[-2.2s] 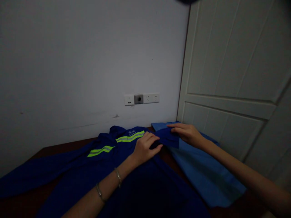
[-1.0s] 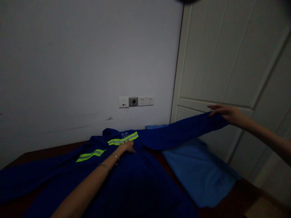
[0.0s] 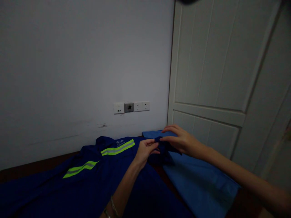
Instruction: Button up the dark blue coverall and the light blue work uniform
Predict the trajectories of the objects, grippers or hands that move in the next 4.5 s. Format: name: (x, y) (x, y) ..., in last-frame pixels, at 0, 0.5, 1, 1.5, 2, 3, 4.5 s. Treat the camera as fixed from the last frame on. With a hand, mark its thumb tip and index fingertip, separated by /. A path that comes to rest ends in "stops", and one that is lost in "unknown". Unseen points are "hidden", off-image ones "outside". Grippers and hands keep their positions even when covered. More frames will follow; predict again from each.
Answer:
dark blue coverall with reflective stripes: (107, 183) (107, 181) (108, 184) (108, 183) (107, 183) (107, 183) (105, 214)
left hand: (161, 143)/(161, 143) (159, 145)/(159, 146) (140, 139)/(137, 140) (155, 138)/(155, 143) (156, 138)/(157, 142) (157, 140)/(159, 143) outside
right hand: (170, 142)/(160, 141) (168, 148)/(164, 148) (176, 137)/(173, 133) (162, 142)/(159, 141) (163, 142)/(161, 141) (163, 144)/(160, 144) (129, 172)/(130, 159)

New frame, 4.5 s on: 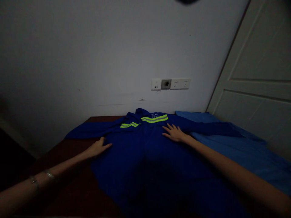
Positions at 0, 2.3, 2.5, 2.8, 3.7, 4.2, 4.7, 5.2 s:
dark blue coverall with reflective stripes: (148, 151) (149, 146) (149, 146) (149, 147) (145, 148) (147, 142) (147, 141) (148, 144)
left hand: (112, 143)/(106, 140) (99, 151)/(93, 155) (98, 158)/(98, 159) (101, 147)/(100, 151) (129, 129)/(127, 123) (133, 122)/(132, 118) (138, 125)/(141, 121) (159, 198)/(160, 180)

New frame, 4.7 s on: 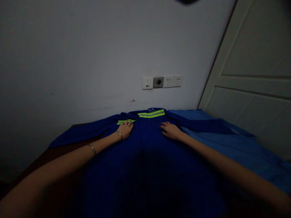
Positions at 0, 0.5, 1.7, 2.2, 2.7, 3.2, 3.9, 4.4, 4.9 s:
dark blue coverall with reflective stripes: (142, 148) (143, 153) (146, 163) (142, 164) stops
left hand: (130, 132)/(133, 126) outside/(162, 202) outside outside (136, 168)/(139, 154) (114, 146)/(116, 140) (144, 136)/(139, 130) (141, 138)/(138, 130) (102, 157)/(104, 148)
right hand: (162, 132)/(160, 128) (225, 200)/(213, 184) (177, 176)/(167, 164) (152, 181)/(142, 163) (151, 163)/(149, 147) (178, 160)/(179, 146) outside outside (133, 148)/(135, 137)

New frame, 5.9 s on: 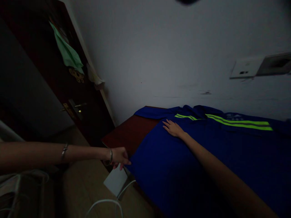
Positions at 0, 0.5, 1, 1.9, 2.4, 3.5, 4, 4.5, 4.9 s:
dark blue coverall with reflective stripes: (205, 157) (204, 155) (206, 158) (211, 157) (211, 157) (211, 149) (208, 146) (216, 145) (202, 152)
left hand: (133, 165)/(122, 167) (129, 169)/(119, 173) (154, 132)/(148, 135) (172, 134)/(177, 128) (222, 151)/(230, 145) outside outside outside (233, 138)/(234, 131)
right hand: (164, 127)/(163, 123) (164, 126)/(163, 122) (138, 161)/(140, 146) (171, 161)/(170, 146) outside unknown

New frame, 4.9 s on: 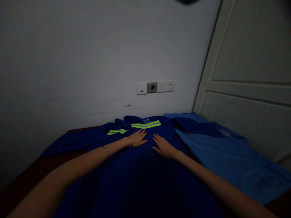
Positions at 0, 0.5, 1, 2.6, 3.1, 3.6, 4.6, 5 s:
dark blue coverall with reflective stripes: (134, 160) (134, 160) (134, 160) (131, 153) (134, 156) (132, 155) (133, 153) (133, 149)
left hand: (146, 142)/(147, 134) (133, 148)/(135, 140) (110, 163)/(114, 151) unknown
right hand: (153, 149)/(153, 139) (161, 143)/(164, 135) (148, 149)/(150, 139) (136, 123)/(133, 122) (115, 135)/(119, 129) (119, 129)/(119, 126) (137, 118)/(137, 117) (137, 104)/(138, 107)

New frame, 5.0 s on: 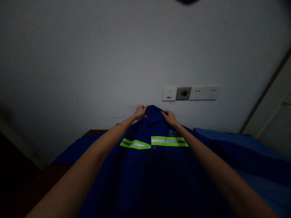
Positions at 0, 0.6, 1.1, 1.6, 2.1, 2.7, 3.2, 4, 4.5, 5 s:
dark blue coverall with reflective stripes: (151, 168) (152, 168) (152, 166) (151, 171) (152, 172) (153, 172) (155, 172) (152, 175) (152, 179) (152, 179)
left hand: (147, 107)/(146, 109) (144, 112)/(145, 109) (146, 107)/(145, 106) (141, 123)/(142, 121) (147, 136)/(149, 135) (152, 134)/(148, 136) (150, 130)/(149, 134) (148, 136)/(146, 138) (134, 147)/(137, 140) (119, 147)/(121, 141)
right hand: (161, 112)/(162, 115) (157, 121)/(157, 115) (160, 108)/(162, 110) (161, 126)/(161, 118) (151, 140)/(153, 139) (151, 142)/(153, 143) (159, 139)/(159, 142) (152, 146)/(152, 140) (150, 151)/(152, 142) unknown

